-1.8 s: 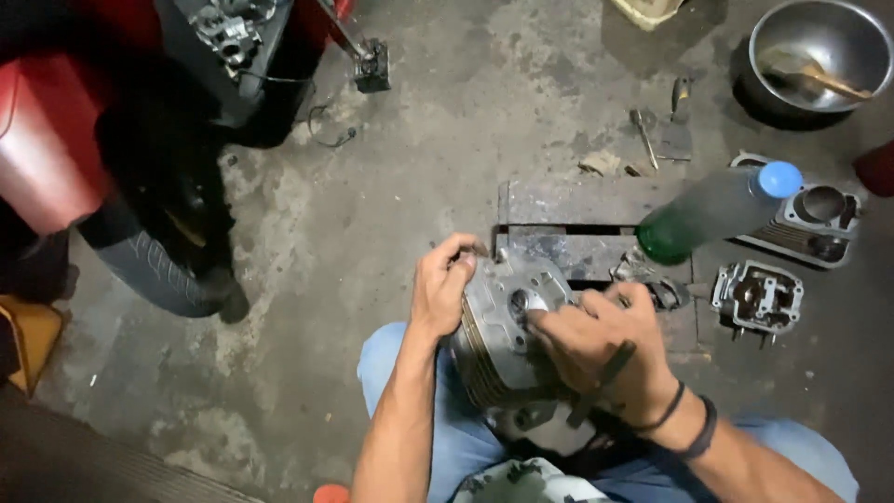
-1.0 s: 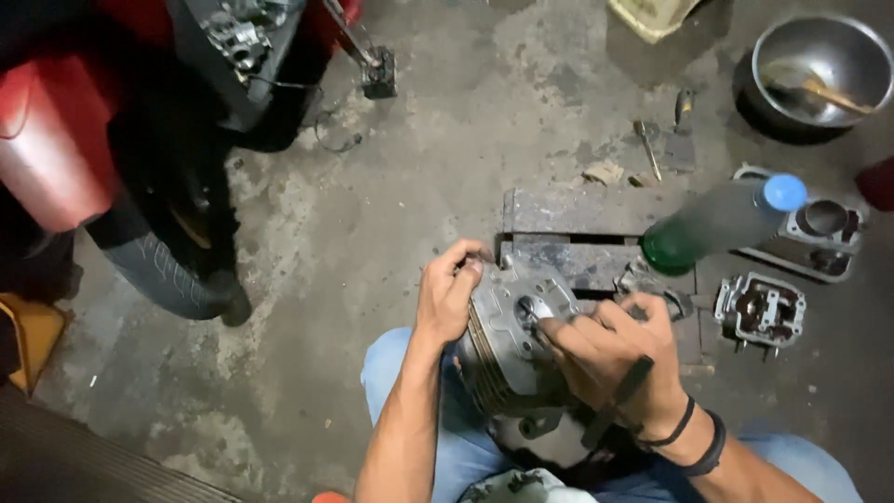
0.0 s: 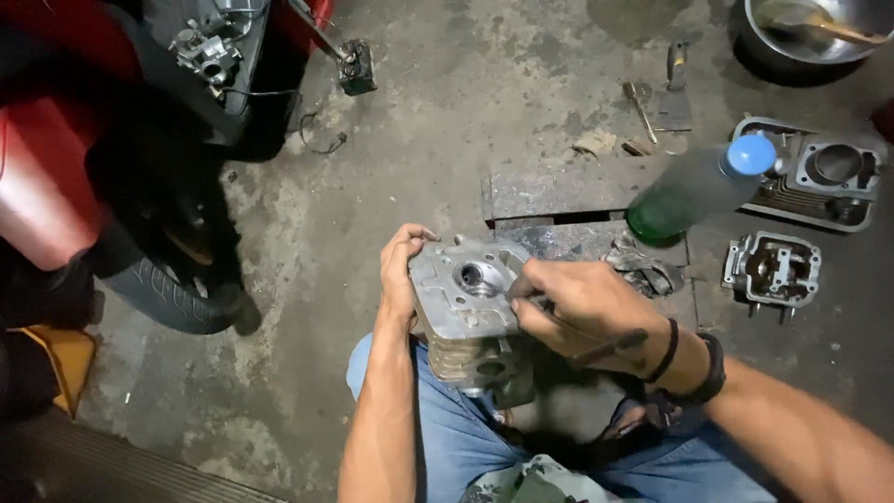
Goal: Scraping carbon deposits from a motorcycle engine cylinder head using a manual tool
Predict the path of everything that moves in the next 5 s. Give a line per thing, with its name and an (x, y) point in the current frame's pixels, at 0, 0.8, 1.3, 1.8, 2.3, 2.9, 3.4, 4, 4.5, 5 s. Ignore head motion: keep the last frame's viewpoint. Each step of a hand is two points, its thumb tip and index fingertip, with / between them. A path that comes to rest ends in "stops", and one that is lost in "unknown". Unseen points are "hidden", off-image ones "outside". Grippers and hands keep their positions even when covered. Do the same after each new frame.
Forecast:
grey finned cylinder head: (472, 313) (478, 317) (483, 323) (487, 319) (489, 318) (486, 324) stops
metal T-handle scraping tool: (573, 328) (535, 338) (538, 362) (535, 340) (541, 337) (532, 337) (530, 344) (530, 343) (529, 338) (535, 322)
left hand: (418, 241)/(434, 240) (426, 248)/(441, 245) (431, 248)/(449, 245) stops
right hand: (514, 304)/(527, 298) (493, 300)/(520, 301) (509, 321)/(500, 313) (511, 310)/(517, 302) (502, 307)/(511, 297) (497, 302)/(505, 303) (496, 314)/(501, 311) (498, 305)/(505, 295) (504, 316)/(515, 305) (508, 312)/(523, 299)

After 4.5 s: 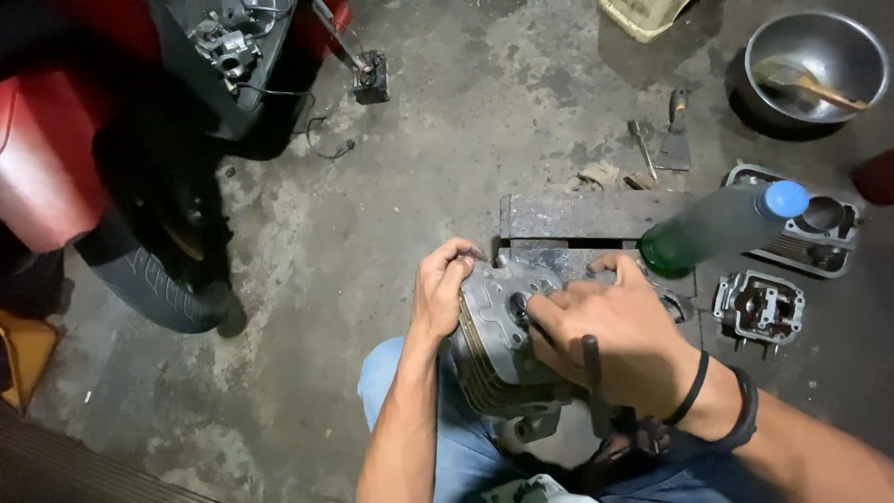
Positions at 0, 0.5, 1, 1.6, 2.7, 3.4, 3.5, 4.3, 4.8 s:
grey finned cylinder head: (508, 344) (510, 346) (512, 346) (512, 349) (512, 354) (512, 357) (514, 359) (523, 352) (525, 355)
metal T-handle scraping tool: (567, 358) (572, 343) (594, 361) (579, 360) (572, 356) (572, 357) (585, 360) (593, 371) (578, 361)
left hand: (465, 264)/(481, 263) (466, 265)/(482, 262) (470, 266)/(486, 260) (473, 269)/(487, 264) (475, 276)/(489, 270) (482, 278)/(498, 272) (487, 278)/(501, 270) stops
right hand: (542, 335)/(554, 324) (545, 331)/(561, 318) (553, 333)/(556, 328) (544, 337)/(559, 328) (540, 332)/(553, 327) (546, 356)/(551, 327) (552, 340)/(563, 339) (553, 346)/(565, 341) (549, 338)/(561, 334)

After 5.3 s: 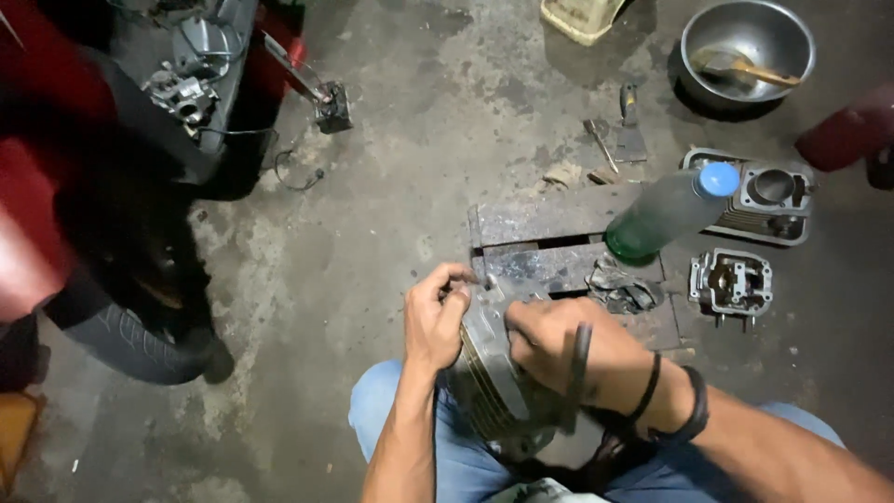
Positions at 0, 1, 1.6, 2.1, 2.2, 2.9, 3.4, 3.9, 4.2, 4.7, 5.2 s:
grey finned cylinder head: (503, 363) (498, 362) (498, 368) (496, 356) (496, 355) (496, 355) (499, 357) (490, 354) (477, 351) (473, 346) (474, 353)
metal T-handle scraping tool: (553, 358) (541, 367) (540, 363) (576, 354) (577, 355) (554, 379) (555, 377) (614, 345) (570, 337) (553, 346) (549, 368)
left hand: (460, 294)/(475, 283) (457, 292)/(471, 283) (462, 294)/(474, 284) (450, 291)/(464, 282) (451, 292)/(465, 281) (448, 291)/(465, 282) (453, 293)/(468, 284) (436, 288)/(452, 281) (427, 282)/(443, 278) (420, 276)/(435, 275) (425, 284)/(440, 280)
right hand: (523, 345)/(530, 339) (506, 334)/(523, 334) (504, 337)/(525, 337) (525, 318)/(544, 339) (527, 317)/(541, 336) (521, 350)/(531, 342) (518, 343)/(528, 337) (544, 325)/(561, 333) (520, 330)/(530, 325) (510, 318)/(514, 318) (514, 333)/(527, 329)

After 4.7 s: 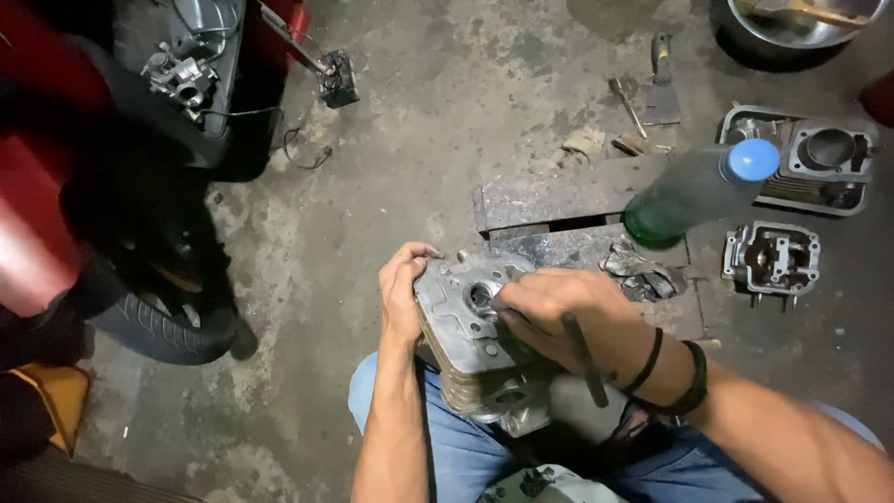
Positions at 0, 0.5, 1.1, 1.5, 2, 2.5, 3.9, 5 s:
grey finned cylinder head: (478, 333) (478, 341) (475, 345) (476, 345) (473, 342) (475, 342) (479, 348) (485, 349)
metal T-handle scraping tool: (555, 340) (550, 363) (533, 343) (526, 323) (536, 335) (555, 337) (527, 319) (539, 297)
left hand: (421, 261)/(438, 259) (426, 269)/(444, 264) (427, 273)/(449, 267) (425, 268)/(445, 264) (424, 270)/(445, 262) (424, 269)/(444, 264) (429, 279)/(449, 271) (437, 277)/(454, 269)
right hand: (509, 309)/(514, 309) (513, 325)/(528, 320) (491, 319)/(514, 321) (494, 306)/(513, 312) (500, 316)/(506, 316) (509, 322)/(509, 322) (492, 308)/(511, 313) (505, 287)/(516, 305)

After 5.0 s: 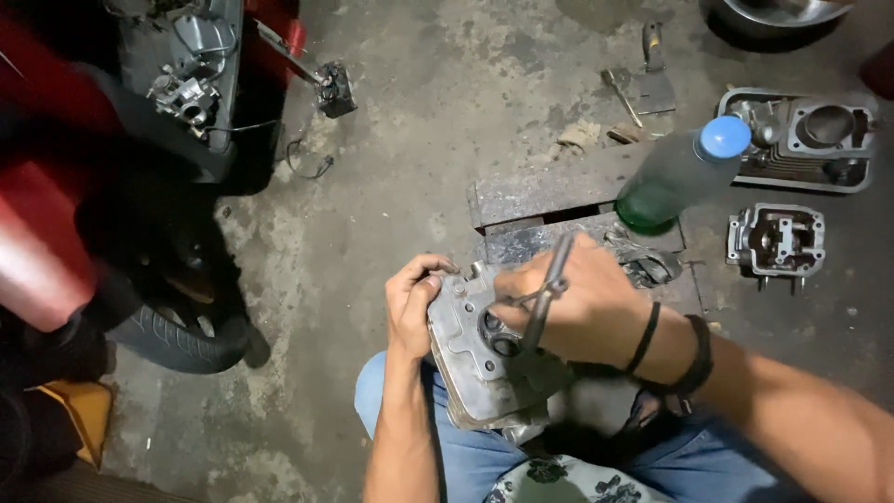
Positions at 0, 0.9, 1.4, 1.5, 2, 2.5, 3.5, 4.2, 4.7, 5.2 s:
grey finned cylinder head: (489, 349) (492, 347) (493, 347) (493, 344) (497, 345) (494, 345) (492, 335) (487, 330) (476, 330) (472, 333)
metal T-handle scraping tool: (531, 296) (540, 302) (542, 326) (538, 328) (539, 314) (538, 325) (529, 321) (666, 335) (666, 364) (631, 390)
left hand: (438, 280)/(455, 271) (439, 275)/(457, 268) (442, 274)/(460, 266) (442, 273)/(461, 266) (445, 272)/(462, 265) (443, 270)/(460, 264) (440, 263)/(458, 257) (418, 261)/(438, 257) (407, 259)/(430, 255) (405, 259)/(428, 261)
right hand: (497, 288)/(508, 305) (510, 303)/(522, 308) (508, 315)/(524, 314) (511, 318)/(528, 320) (515, 310)/(539, 320) (506, 307)/(526, 314) (502, 311)/(524, 311) (598, 308)/(601, 294) (593, 334)/(583, 309) (565, 365)/(560, 333)

